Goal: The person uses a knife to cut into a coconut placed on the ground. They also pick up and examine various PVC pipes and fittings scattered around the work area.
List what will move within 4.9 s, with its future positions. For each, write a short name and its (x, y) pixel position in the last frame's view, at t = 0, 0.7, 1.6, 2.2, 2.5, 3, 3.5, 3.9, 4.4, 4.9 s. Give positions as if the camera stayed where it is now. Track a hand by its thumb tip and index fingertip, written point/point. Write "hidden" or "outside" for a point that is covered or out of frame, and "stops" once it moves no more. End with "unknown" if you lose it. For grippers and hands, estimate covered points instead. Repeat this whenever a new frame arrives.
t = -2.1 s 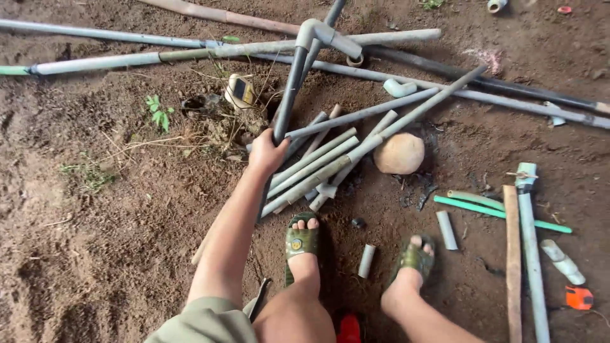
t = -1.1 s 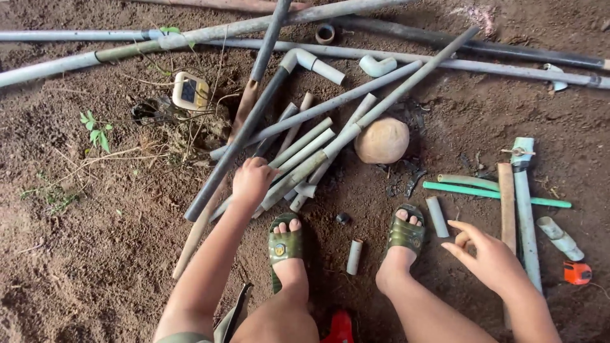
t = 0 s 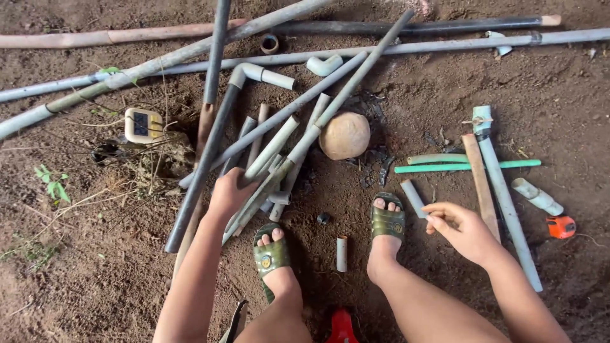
dark grey pipe with white elbow: (207, 157) (207, 157) (207, 157) (207, 157) (207, 157) (207, 157) (207, 157) (221, 156) (229, 147) (243, 106)
longer pale green pipe: (265, 157) (376, 177) (314, 196) (304, 198) (307, 197) (298, 193) (264, 176) (267, 170) stops
pale green pipe: (262, 176) (404, 185) (549, 183) (549, 188) (555, 192) (530, 186) (515, 180) (483, 176) (493, 183) (490, 193)
left hand: (260, 186)/(247, 174) (346, 207)/(347, 184) (318, 209)/(320, 183) (317, 209)/(320, 184) (318, 210)/(324, 185) (315, 205)/(318, 183) (281, 175)/(271, 174) (220, 176)/(202, 159) (232, 197)/(214, 198) (256, 159)/(253, 167)
right hand: (430, 217)/(423, 210) (403, 176)/(405, 171) (576, 179)/(564, 172) (565, 185)/(556, 180) (566, 193)/(559, 184) (552, 184)/(541, 177) (545, 170)/(531, 175) (505, 165)/(496, 167) (495, 172)/(491, 177) (505, 182)/(493, 181)

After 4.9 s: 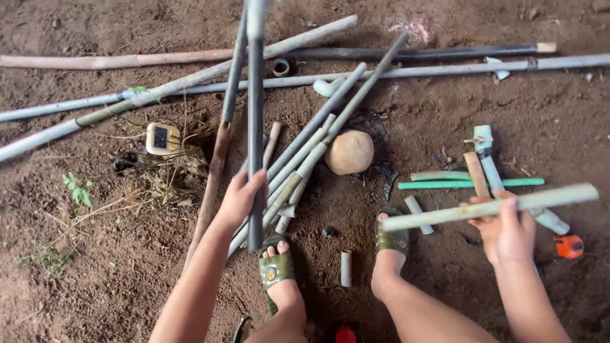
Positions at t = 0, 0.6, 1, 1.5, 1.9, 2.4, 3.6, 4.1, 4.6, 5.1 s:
dark grey pipe with white elbow: (255, 124) (260, 86) (243, 77) (269, 86) (168, 98) (139, 126) (169, 134) (170, 129) (172, 126) (176, 115)
longer pale green pipe: (286, 172) (286, 172) (286, 172) (286, 172) (286, 172) (286, 172) (286, 172) (286, 172) (273, 189) (326, 199)
pale green pipe: (491, 208) (394, 218) (397, 222) (402, 236) (410, 224) (435, 228) (433, 210) stops
left hand: (266, 171)/(263, 179) (292, 105)/(298, 118) (299, 116)/(306, 124) (320, 128)/(325, 135) (228, 132)/(232, 136) (192, 158)/(196, 164) (200, 171)/(194, 175) (201, 172)/(196, 176) (200, 171)/(196, 176) (204, 157)/(210, 166)
right hand: (504, 198)/(493, 197) (379, 225)/(379, 204) (380, 225)/(381, 211) (374, 219)/(371, 215) (400, 231)/(404, 221) (430, 236)/(438, 225) (363, 193)/(372, 187) (314, 153)/(307, 141) (316, 156)/(313, 141) (380, 195)/(383, 182)

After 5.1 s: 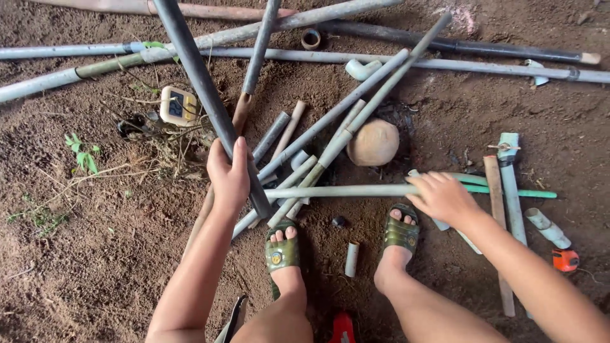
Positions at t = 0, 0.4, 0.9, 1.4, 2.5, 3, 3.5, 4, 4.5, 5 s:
dark grey pipe with white elbow: (205, 86) (241, 72) (236, 61) (224, 82) (232, 81) (233, 80) (214, 77) (206, 84) (226, 79) (238, 70)
longer pale green pipe: (348, 191) (396, 225) (405, 212) (499, 188) (406, 179) (389, 186) (412, 178) (514, 197) (537, 191) (519, 160)
left hand: (239, 139)/(243, 149) (275, 111)/(281, 119) (281, 96)/(287, 100) (257, 103)/(257, 102) (269, 117)/(275, 119) (267, 119)/(275, 121) (258, 129)/(264, 130) (254, 133)/(259, 133) (269, 135)/(272, 134) (275, 130)/(278, 133)
right hand: (407, 195)/(412, 182) (480, 245)/(474, 254) (483, 245)/(473, 252) (499, 244)/(487, 255) (445, 235)/(451, 245) (424, 214)/(433, 205) (410, 192)/(413, 186) (499, 182)/(499, 171) (504, 172)/(518, 160) (484, 184)/(490, 175)

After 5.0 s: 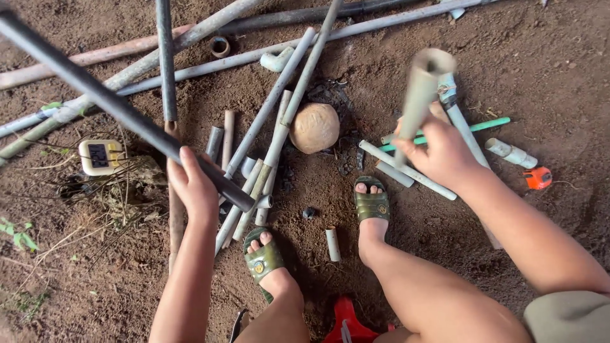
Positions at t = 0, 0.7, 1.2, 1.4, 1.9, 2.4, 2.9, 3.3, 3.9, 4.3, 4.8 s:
dark grey pipe with white elbow: (114, 105) (134, 97) (125, 105) (148, 106) (180, 96) (155, 92) (119, 113) (96, 122) (48, 144) (178, 111) (210, 119)
longer pale green pipe: (417, 105) (382, 195) (379, 196) (363, 191) (346, 194) (326, 195) (307, 193) (307, 193) (352, 171) (400, 128) (429, 123)
left hand: (181, 151)/(190, 151) (190, 128)/(206, 130) (192, 130)/(204, 127) (222, 132)/(230, 129) (262, 140)/(261, 130) (238, 135)/(238, 130) (188, 136)/(196, 140) (170, 140)/(181, 142) (121, 148)/(133, 149) (201, 151)/(196, 153) (224, 175)/(213, 181)
right hand: (397, 138)/(402, 128) (355, 204)/(348, 185) (355, 200)/(351, 186) (345, 193)/(339, 186) (329, 197)/(324, 180) (355, 207)/(346, 166) (366, 230)/(356, 202) (352, 219)/(349, 203) (411, 204)/(415, 193) (440, 183)/(446, 182) (464, 181)/(470, 178)

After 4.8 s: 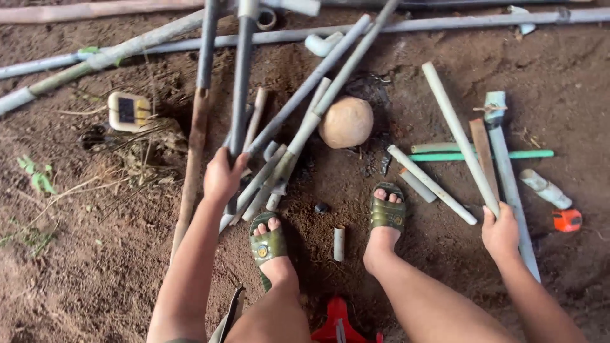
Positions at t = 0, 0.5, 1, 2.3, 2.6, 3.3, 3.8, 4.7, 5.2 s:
dark grey pipe with white elbow: (240, 95) (228, 106) (224, 93) (224, 93) (224, 93) (224, 93) (224, 93) (183, 85) (234, 104)
longer pale green pipe: (463, 141) (480, 134) (470, 133) (442, 136) (475, 131) stops
short dark grey pipe: (246, 119) (246, 119) (246, 119) (186, 113) (287, 125) (394, 162) (407, 170) (418, 168) (440, 141)
left hand: (244, 155)/(232, 159) (225, 158)/(213, 159) (217, 164)/(207, 136) (192, 152)/(178, 138) (277, 160)/(264, 144) (367, 193)/(361, 172) (243, 113)/(231, 109) (210, 133)/(193, 129) (237, 176)/(225, 156)
right hand: (487, 208)/(494, 206) (502, 203)/(511, 199) (492, 205)/(502, 201) (461, 193)/(473, 187) (412, 179)/(423, 161) (375, 178)/(374, 165) (395, 177)/(404, 158) (409, 178)/(420, 162) (433, 154)/(448, 133)

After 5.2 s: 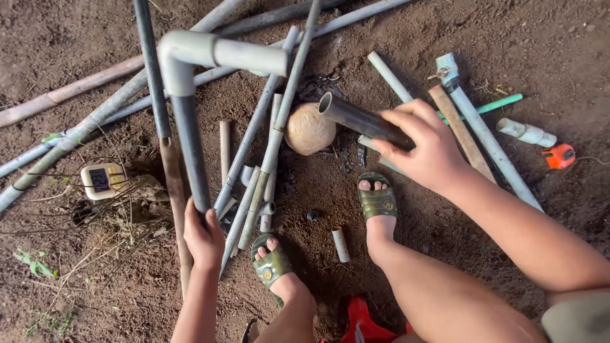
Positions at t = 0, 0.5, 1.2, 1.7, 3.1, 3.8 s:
dark grey pipe with white elbow: (191, 143) (216, 149) (212, 153) (200, 157) (191, 157) (190, 182)
pale green pipe: (376, 148) (376, 148) (376, 148) (376, 148) (413, 159) (407, 162)
short dark grey pipe: (372, 124) (391, 116) (400, 114) (427, 177) (422, 160) (422, 160)
left hand: (211, 209)/(195, 194) (220, 215)/(201, 198) (216, 214)/(198, 202) (214, 211)/(202, 204) (200, 210)/(189, 207) (192, 207)/(184, 211)
right hand: (373, 137)/(379, 114) (393, 128)/(401, 105) (405, 133)/(410, 109) (418, 180)/(420, 166) (414, 168)/(426, 171) (421, 178)/(425, 178)

